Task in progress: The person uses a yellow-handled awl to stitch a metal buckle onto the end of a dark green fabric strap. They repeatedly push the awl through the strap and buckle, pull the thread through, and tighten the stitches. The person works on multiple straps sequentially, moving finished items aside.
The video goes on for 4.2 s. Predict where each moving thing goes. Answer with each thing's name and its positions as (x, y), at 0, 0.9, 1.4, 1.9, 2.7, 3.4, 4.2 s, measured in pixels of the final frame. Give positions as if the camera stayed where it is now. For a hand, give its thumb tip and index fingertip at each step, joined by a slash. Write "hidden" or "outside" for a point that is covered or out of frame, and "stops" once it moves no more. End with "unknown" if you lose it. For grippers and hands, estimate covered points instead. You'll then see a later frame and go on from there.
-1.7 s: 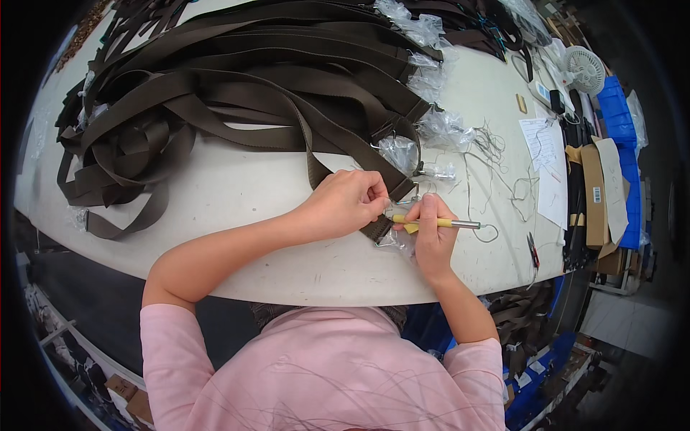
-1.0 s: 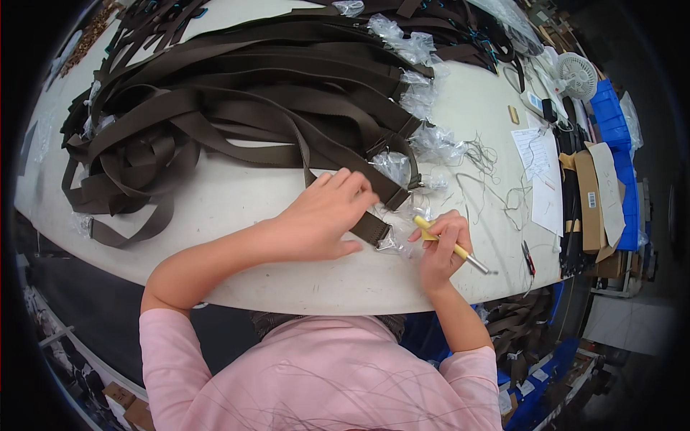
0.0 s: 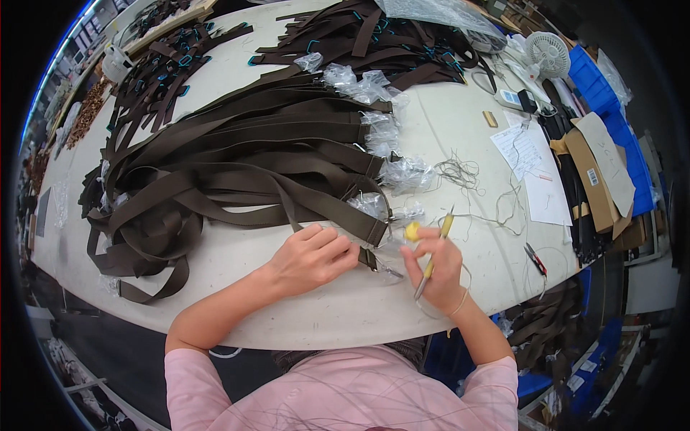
yellow-handled awl: (433, 256) (463, 253) (420, 255) (419, 255) (423, 249) (407, 247) (402, 247)
dark green strap with buckle: (293, 219) (303, 233) (304, 233) (304, 233) (290, 240) stops
left hand: (338, 261)/(351, 250) (376, 243)/(374, 237) (379, 243)/(372, 245) (378, 242)/(372, 245) (359, 269)/(357, 253) (349, 266)/(349, 260) (348, 261)/(349, 256)
right hand: (395, 257)/(412, 254) (478, 259)/(447, 235) (423, 229)/(402, 255) (421, 229)/(402, 255) (429, 222)/(409, 253) (404, 222)/(387, 250) (397, 223)/(381, 249)

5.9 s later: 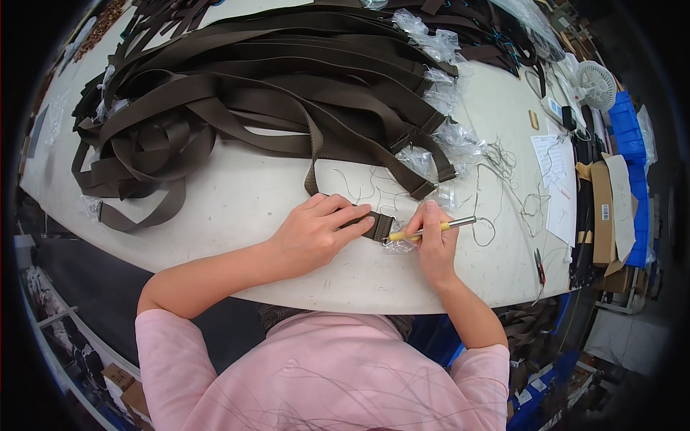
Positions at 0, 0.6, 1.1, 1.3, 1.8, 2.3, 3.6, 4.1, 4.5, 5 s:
yellow-handled awl: (430, 228) (430, 228) (443, 223) (455, 213) (432, 213) (432, 213) (472, 216) (434, 178) (479, 116) (442, 247)
dark green strap with buckle: (310, 181) (311, 180) (311, 179) (317, 180) (311, 183) (312, 182) (274, 181) hidden hidden hidden
dark green strap with buckle: (364, 145) (364, 145) (364, 145) (364, 145) (364, 145) (364, 145) (364, 145) (352, 128) (374, 95) (284, 136)
right hand: (430, 202)/(410, 233) (430, 201)/(409, 232) (450, 194)/(428, 226) (463, 187)/(438, 216) (430, 186)/(409, 212) (432, 187)/(409, 213) (458, 199)/(457, 188) (424, 181)/(429, 178) (466, 126)/(473, 123) (406, 243)/(428, 244)

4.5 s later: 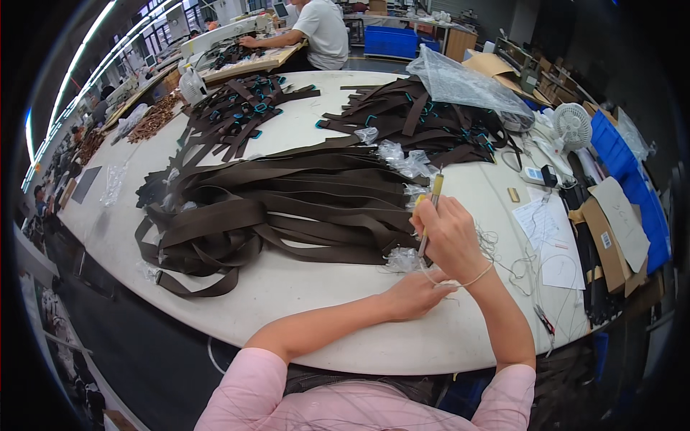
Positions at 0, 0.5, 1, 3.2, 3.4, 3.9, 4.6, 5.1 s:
yellow-handled awl: (430, 213) (431, 317) (425, 312) (424, 296) (427, 295) (441, 286) (436, 289) (435, 289)
dark green strap with buckle: (361, 215) (311, 246) (334, 258) (339, 255) (341, 256) (340, 257) (345, 261) (346, 262)
left hand: (437, 307)/(448, 289) (337, 293)/(345, 284) (374, 305)/(385, 285) (392, 295)/(386, 298) (391, 293)/(386, 293) (387, 307)/(385, 295) stops
right hand: (424, 223)/(424, 220) (403, 318)/(418, 315) (403, 316)/(414, 312) (423, 275)/(412, 302) (427, 273)/(416, 300) (444, 264)/(429, 291) (437, 268)/(423, 292) (435, 268)/(421, 292)

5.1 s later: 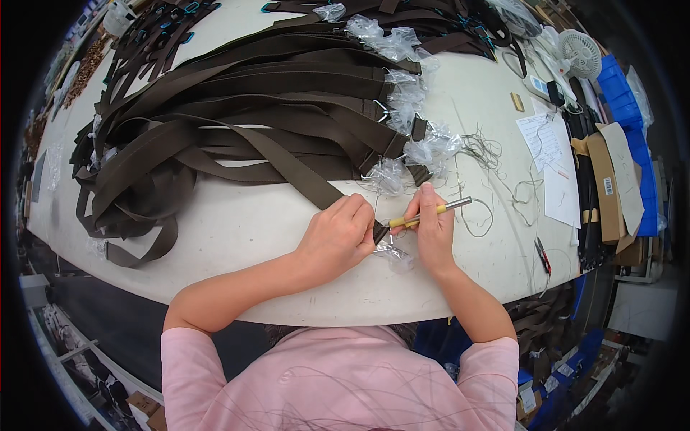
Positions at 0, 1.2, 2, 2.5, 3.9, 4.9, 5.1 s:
yellow-handled awl: (428, 212) (415, 223) (415, 221) (454, 210) (429, 214) stops
dark green strap with buckle: (304, 180) (296, 170) (295, 171) (291, 170) (300, 174) stops
left hand: (363, 232)/(365, 225) (361, 230)/(353, 229) (361, 229)/(354, 228) (348, 211)/(354, 201) (378, 213)/(373, 212) stops
right hand: (428, 185)/(409, 215) (418, 193)/(398, 226) (416, 193)/(396, 226) (461, 182)/(437, 212) (429, 187)/(412, 215) stops

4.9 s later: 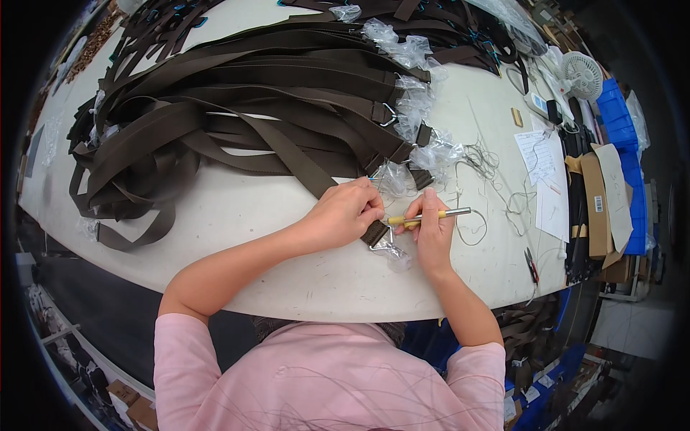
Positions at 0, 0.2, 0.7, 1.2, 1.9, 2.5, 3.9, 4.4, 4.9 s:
yellow-handled awl: (427, 217) (428, 216) (455, 238) (399, 232) (410, 270) (427, 230) (412, 226) (401, 229) (414, 222)
dark green strap with buckle: (305, 170) (307, 170) (262, 158) (280, 160) (281, 173) (285, 183) stops
left hand: (379, 213)/(373, 212) (380, 214)/(372, 212) (332, 226)/(335, 213) (328, 225)/(348, 205) (343, 224)/(355, 212) (368, 221)/(363, 223) (345, 247)/(344, 243) (349, 242)/(346, 239) (345, 251)/(347, 246)
right hand: (430, 189)/(411, 216) (435, 189)/(414, 217) (439, 228)/(429, 213) (370, 248)/(386, 234) (373, 275)/(394, 270) (446, 200)/(412, 227) (418, 195)/(399, 229) (400, 201)/(385, 234) (425, 193)/(408, 226)

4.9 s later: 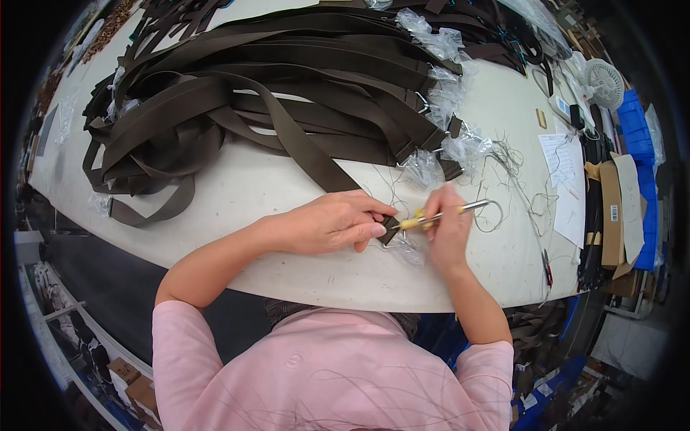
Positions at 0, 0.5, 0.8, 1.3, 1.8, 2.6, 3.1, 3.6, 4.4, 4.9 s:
yellow-handled awl: (442, 213) (444, 216) (441, 215) (440, 215) (440, 215) (465, 200) (448, 204) (446, 203) (472, 193) (500, 151)
dark green strap with buckle: (317, 165) (322, 152) (321, 153) (322, 151) (322, 151) (319, 157) (311, 155) (310, 155) (148, 122) (148, 122)
left hand: (371, 236)/(374, 232) (374, 224)/(395, 207) (374, 222)/(394, 207) (374, 222)/(394, 206) (374, 223)/(395, 206) (389, 217)/(389, 209) (389, 212)/(388, 209) (389, 210)/(386, 207) (88, 141)/(98, 112) (413, 121)/(406, 112)
right hand: (455, 185)/(436, 216) (446, 187)/(428, 221) (443, 187)/(425, 221) (440, 188)/(422, 218) (441, 187)/(422, 218) (474, 173)/(452, 202) (449, 178)/(428, 206) (447, 176)/(427, 205) (452, 181)/(460, 171) (455, 153)/(477, 150)

